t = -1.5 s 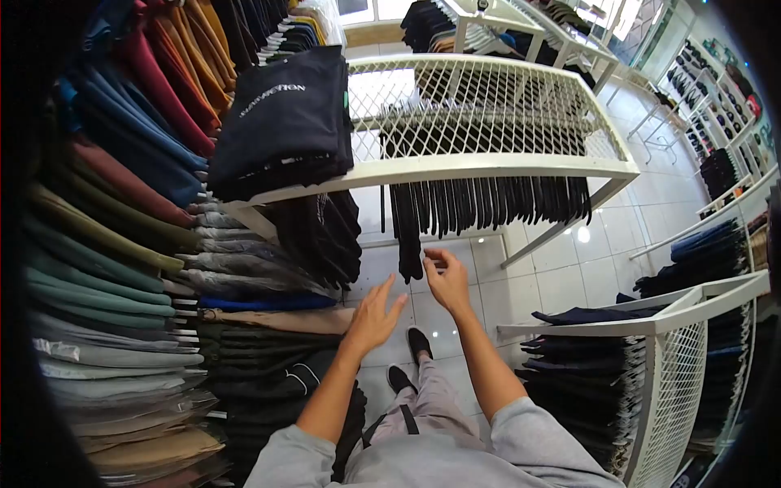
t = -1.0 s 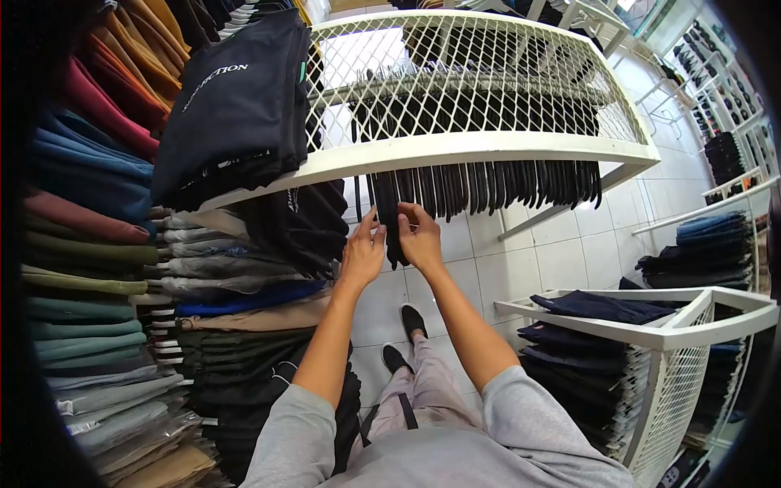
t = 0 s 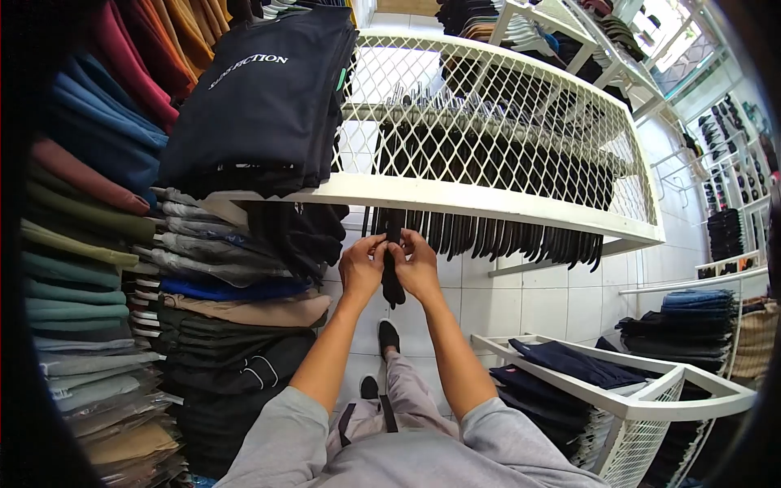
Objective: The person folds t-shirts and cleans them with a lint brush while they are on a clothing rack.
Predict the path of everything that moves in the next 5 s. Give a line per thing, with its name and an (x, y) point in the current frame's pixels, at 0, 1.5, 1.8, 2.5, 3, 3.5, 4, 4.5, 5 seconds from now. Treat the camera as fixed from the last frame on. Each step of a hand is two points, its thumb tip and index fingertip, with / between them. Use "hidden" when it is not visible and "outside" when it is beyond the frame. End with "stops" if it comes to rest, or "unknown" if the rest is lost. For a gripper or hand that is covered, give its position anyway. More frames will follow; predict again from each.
black t-shirt with EVENING print: (393, 268) outside outside outside outside outside outside outside outside
black plastic hanger: (394, 228) (463, 469) outside outside outside outside outside outside outside
left hand: (384, 243)/(382, 235) (462, 474)/(460, 461) outside unknown
right hand: (392, 245)/(401, 232) outside outside outside outside outside outside outside outside

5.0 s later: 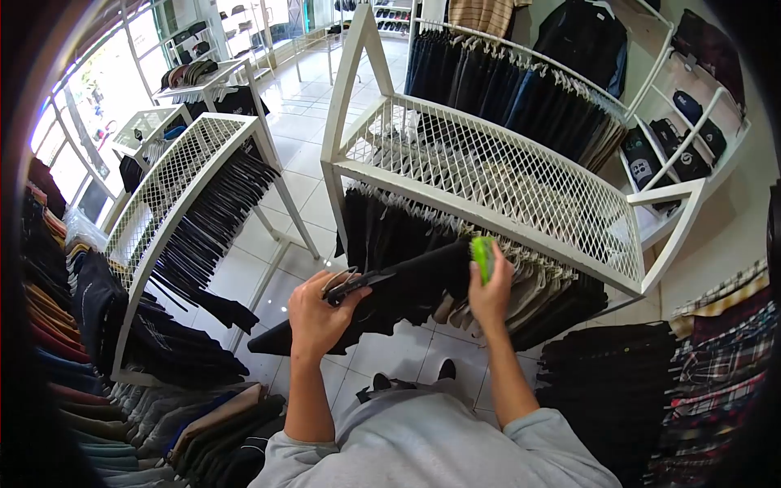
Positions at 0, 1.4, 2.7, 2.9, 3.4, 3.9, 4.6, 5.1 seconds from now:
black t-shirt with EVENING print: (384, 296) (353, 284) (330, 293) (327, 298) (320, 301) (337, 329) (343, 310) (302, 326)
black plastic hanger: (348, 287) (364, 304) (346, 326) (343, 326) (326, 334) (303, 298) (313, 259) (267, 272)
green lint brush: (482, 257) (459, 243) (458, 252) (441, 244) (437, 265) (424, 292) (370, 317) (339, 291)
left hand: (368, 290)/(353, 279) (339, 311)/(362, 286) (335, 321)/(357, 306) (336, 324)/(356, 309) (323, 323)/(345, 308) (313, 303)/(316, 289) (332, 260)/(305, 248) (271, 270)/(272, 292)
right hand: (475, 263)/(495, 242) (452, 254)/(464, 225) (453, 260)/(461, 235) (436, 255)/(442, 229) (431, 279)/(431, 254) (429, 309)/(414, 276) (357, 341)/(369, 303) (328, 309)/(341, 265)

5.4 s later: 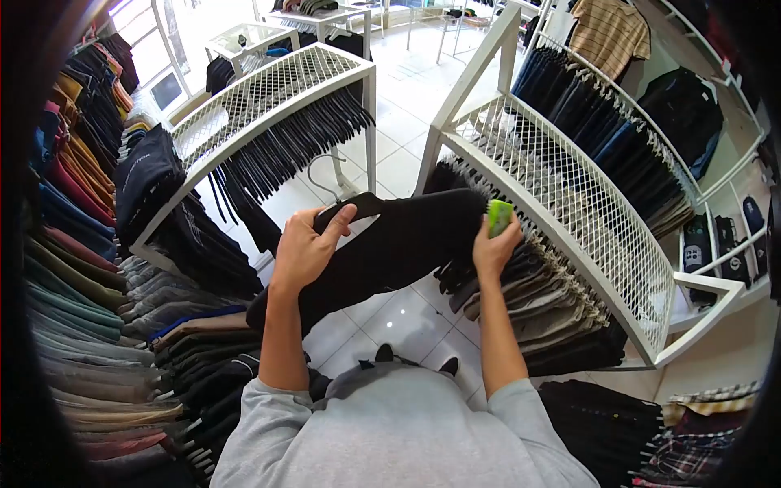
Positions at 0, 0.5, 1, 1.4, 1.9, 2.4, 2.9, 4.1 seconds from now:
black t-shirt with EVENING print: (378, 254) (397, 276) (423, 285) (430, 289) (426, 280) (433, 266) (449, 255) (585, 356)
black plastic hanger: (348, 210) (376, 229) (404, 251) (409, 260) (391, 268) (394, 275) (410, 272) (582, 339)
green lint brush: (498, 218) (514, 245) (535, 263) (527, 263) (530, 261) (530, 249) (554, 262) (614, 356)
left hand: (354, 209)/(341, 236) (384, 228)/(370, 252) (413, 250)/(393, 262) (420, 271)/(401, 266) (396, 272)/(405, 258) (378, 267)/(412, 252) (406, 260)/(442, 255) (581, 334)/(603, 331)
right hand: (485, 217)/(513, 212) (496, 244)/(529, 235) (522, 260)/(556, 256) (519, 262)/(545, 251) (525, 261)/(546, 249) (525, 249)/(543, 239) (548, 263)/(566, 253) (603, 365)/(634, 354)

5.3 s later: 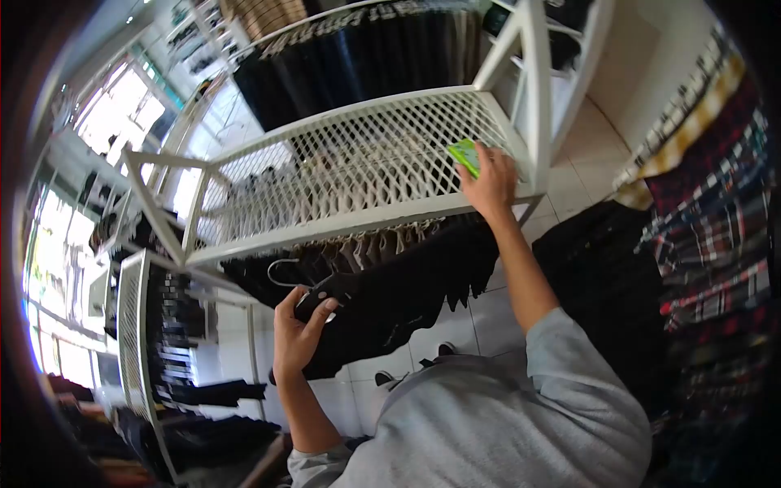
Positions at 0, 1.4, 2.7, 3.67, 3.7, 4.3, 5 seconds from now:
black t-shirt with EVENING print: (384, 305) (182, 389) (262, 322) (297, 174) (302, 176) (306, 170) (298, 174)
black plastic hanger: (320, 296) (163, 369) (254, 249) (290, 96) (295, 100) stops
left hand: (336, 299)/(324, 306) (160, 372)/(157, 368) (204, 292)/(195, 291) (247, 127)/(235, 141) (254, 129)/(241, 142) (260, 128)/(249, 142) (255, 125)/(249, 140)
right hand: (461, 166)/(481, 142) (221, 357)/(217, 346) (328, 286)/(368, 287) (345, 93)/(365, 90) (347, 97)/(366, 95) (347, 97)/(366, 95) (306, 101)/(313, 89)

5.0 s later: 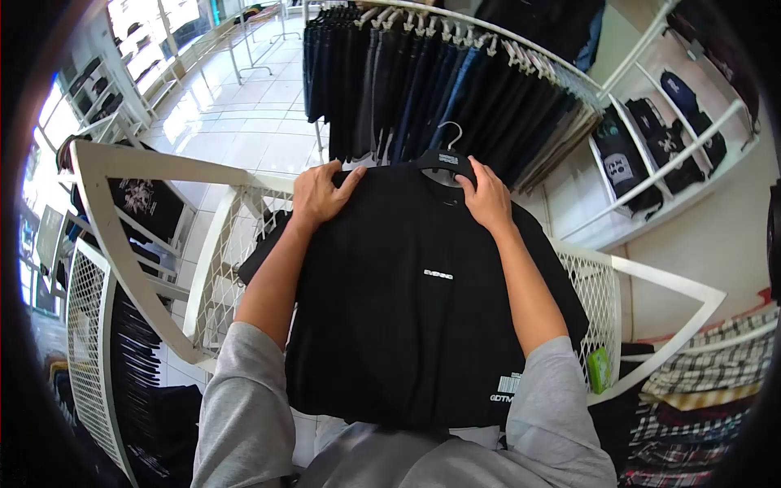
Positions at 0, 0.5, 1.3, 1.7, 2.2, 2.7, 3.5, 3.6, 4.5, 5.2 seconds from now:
black t-shirt with EVENING print: (415, 295) (411, 299) (425, 302) (418, 307) (411, 303) (413, 308) (426, 310) (433, 325) (441, 342) (415, 405)
black plastic hanger: (445, 161) (460, 172) (455, 199) (449, 205) (440, 197) hidden hidden hidden hidden hidden
left hand: (364, 170)/(335, 179) (353, 171)/(340, 186) (373, 160)/(353, 172) (386, 181)/(369, 180) (377, 163)/(365, 167) (374, 160)/(363, 164) (389, 351)/(373, 335) (396, 376)/(379, 357) (412, 378)/(380, 381) (344, 438)/(334, 427)
right hand: (458, 177)/(471, 160) (472, 189)/(480, 164) (500, 188)/(504, 200) (462, 183)/(472, 174) (446, 198)/(443, 193) (429, 221)/(429, 229) (554, 286)/(564, 284) (556, 288)/(564, 286) (477, 310)/(493, 308) (476, 391)/(484, 380)

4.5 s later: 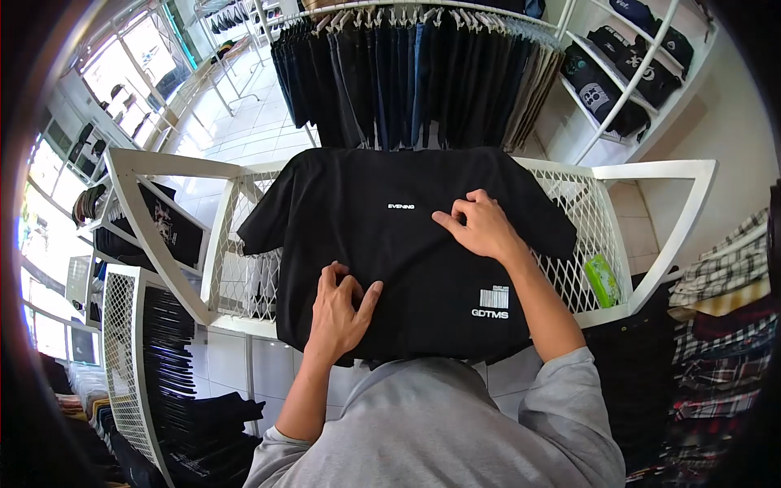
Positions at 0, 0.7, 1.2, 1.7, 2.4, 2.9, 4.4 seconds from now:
black t-shirt with EVENING print: (405, 254) (362, 346) (382, 342) (365, 432) (366, 426) (356, 394) (388, 338)
left hand: (378, 286)/(355, 298) (320, 350)/(312, 342) (362, 388)/(353, 394) (385, 437)/(343, 408) (332, 403)/(314, 373) (334, 335)/(334, 316) (345, 353)/(330, 310)
right hand: (436, 220)/(459, 223) (440, 289)/(450, 281) (415, 408)/(418, 399) (431, 430)/(430, 425) (448, 386)/(442, 369) (392, 327)/(402, 314) (437, 419)/(447, 389)

